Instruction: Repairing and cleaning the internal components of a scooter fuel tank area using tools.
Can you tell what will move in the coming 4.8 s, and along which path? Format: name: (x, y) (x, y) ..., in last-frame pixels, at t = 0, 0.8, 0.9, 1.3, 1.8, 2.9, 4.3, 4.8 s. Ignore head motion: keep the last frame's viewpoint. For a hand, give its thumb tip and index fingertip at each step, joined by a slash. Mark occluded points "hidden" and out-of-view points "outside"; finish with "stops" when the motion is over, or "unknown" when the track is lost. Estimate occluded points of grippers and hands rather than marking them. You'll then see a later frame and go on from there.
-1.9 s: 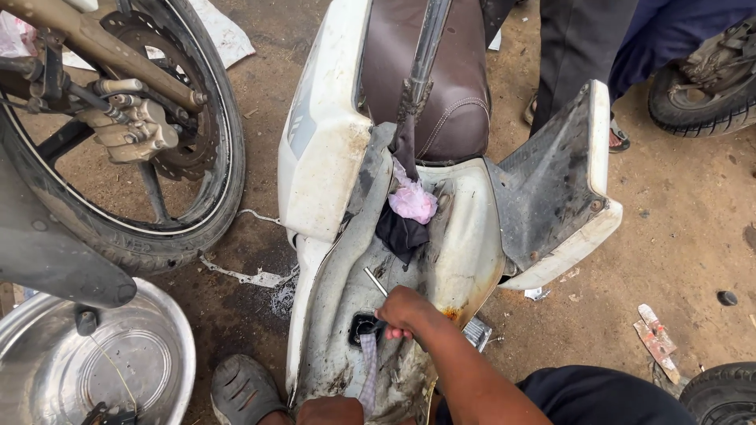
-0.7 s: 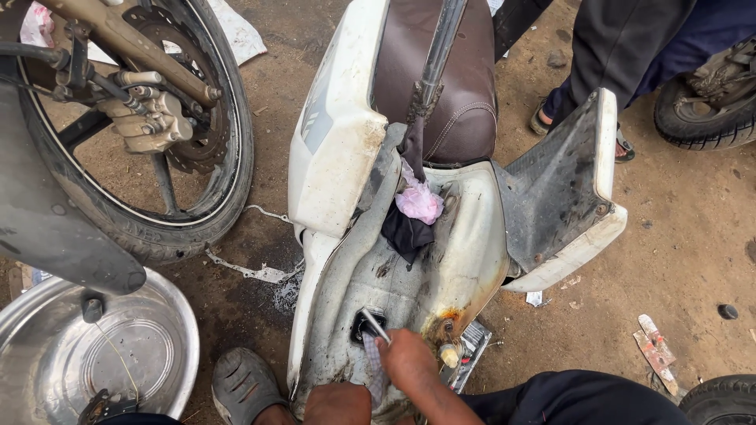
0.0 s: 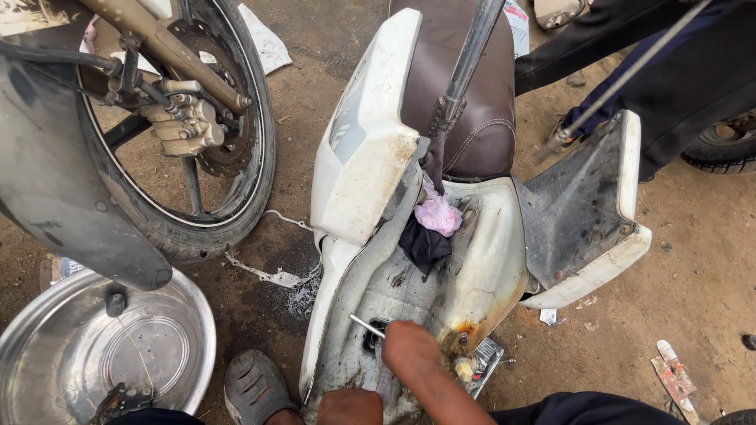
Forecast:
chrome T-handle wrench with dark sleeve: (380, 333) (399, 305) (404, 310) (401, 306) (386, 330) outside hidden hidden
dark steel T-handle socket wrench: (626, 73) (626, 73) (626, 73) (626, 73) (626, 73) (626, 73) (626, 73) (615, 236)
lavender checkered cloth: (385, 380) (390, 363) (389, 372) (384, 368) (388, 376) (370, 350) hidden (375, 368)
left hand: (362, 416)/(365, 415) (365, 411)/(363, 407) (365, 408)/(361, 408) (364, 407)/(358, 405) (364, 402)/(364, 399) (351, 393)/(351, 381) unknown
right hand: (387, 343)/(396, 349) (390, 329)/(405, 343) (398, 323)/(414, 335) (394, 322)/(408, 335) (388, 343)/(401, 343) outside unknown

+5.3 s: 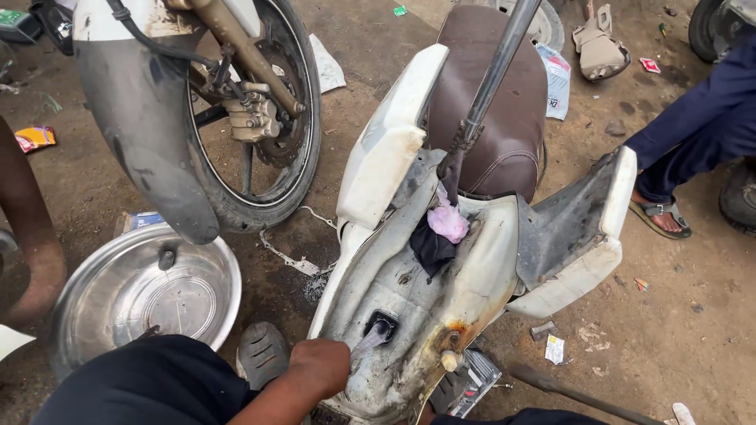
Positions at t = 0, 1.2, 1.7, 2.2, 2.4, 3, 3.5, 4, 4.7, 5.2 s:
dark steel T-handle socket wrench: (585, 399) (444, 332) (439, 308) (418, 305) (408, 311) (398, 332) (397, 345) (399, 365) (387, 349) (415, 295)
left hand: (325, 377)/(329, 373) (334, 372)/(336, 372) (336, 368)/(339, 369) (334, 372)/(338, 373) (334, 373)/(337, 373) (334, 375)/(336, 373) (338, 372)/(340, 371) (336, 380)/(337, 380) stops
right hand: (722, 373)/outside (414, 296)/(406, 309) (402, 300)/(413, 304) (388, 306)/(399, 315) (383, 311)/(399, 323) (379, 327)/(394, 334) (379, 333)/(388, 337) (389, 357)/(387, 357) (385, 334)/(385, 337) (396, 316)/(398, 316)

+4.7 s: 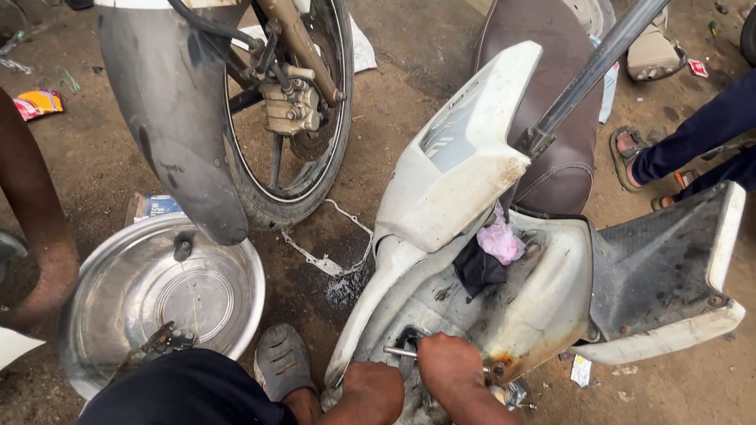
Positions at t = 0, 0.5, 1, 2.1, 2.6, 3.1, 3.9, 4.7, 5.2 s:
dark steel T-handle socket wrench: (406, 353) (435, 297) (454, 301) (416, 388) (443, 324) (425, 303) (397, 389) (450, 314) (414, 336)
left hand: (387, 398)/(386, 394) (387, 403)/(384, 398) (390, 402)/(387, 397) (386, 406)/(384, 405) (373, 417)/(373, 414) (375, 421)/(372, 416) (371, 420)/(371, 411) (363, 422)/(364, 416) (365, 420)/(363, 416)
right hand: (437, 356)/(434, 358) (441, 333)/(442, 332) (447, 329)/(448, 329) (445, 393)/(432, 378) (439, 341)/(444, 340) (434, 330)/(443, 332) (422, 391)/(421, 387) (442, 335)/(442, 336) (430, 346)/(429, 343)

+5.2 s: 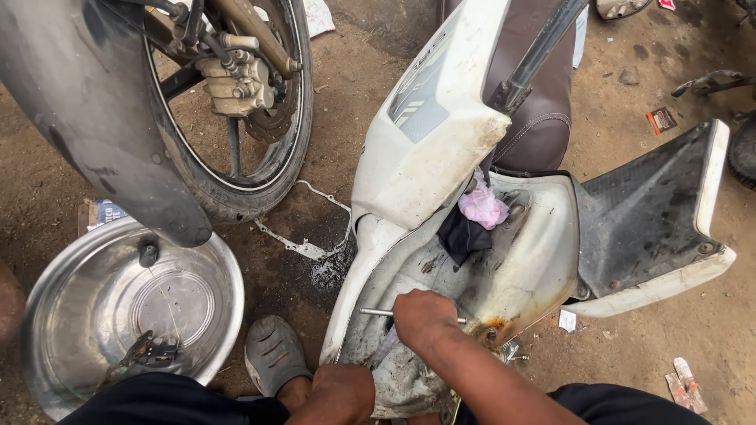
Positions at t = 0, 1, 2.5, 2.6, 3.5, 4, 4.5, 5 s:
dark steel T-handle socket wrench: (396, 314) (435, 293) hidden hidden hidden hidden hidden hidden
lavender checkered cloth: (389, 345) (391, 337) (547, 248) (597, 258) (450, 154) (389, 167) (298, 126) (368, 126)
left hand: (354, 404)/(352, 399) (354, 403)/(352, 396) (551, 115)/(564, 144) (637, 64)/(639, 108) unknown
right hand: (412, 322)/(412, 319) (424, 306)/(425, 311) unknown

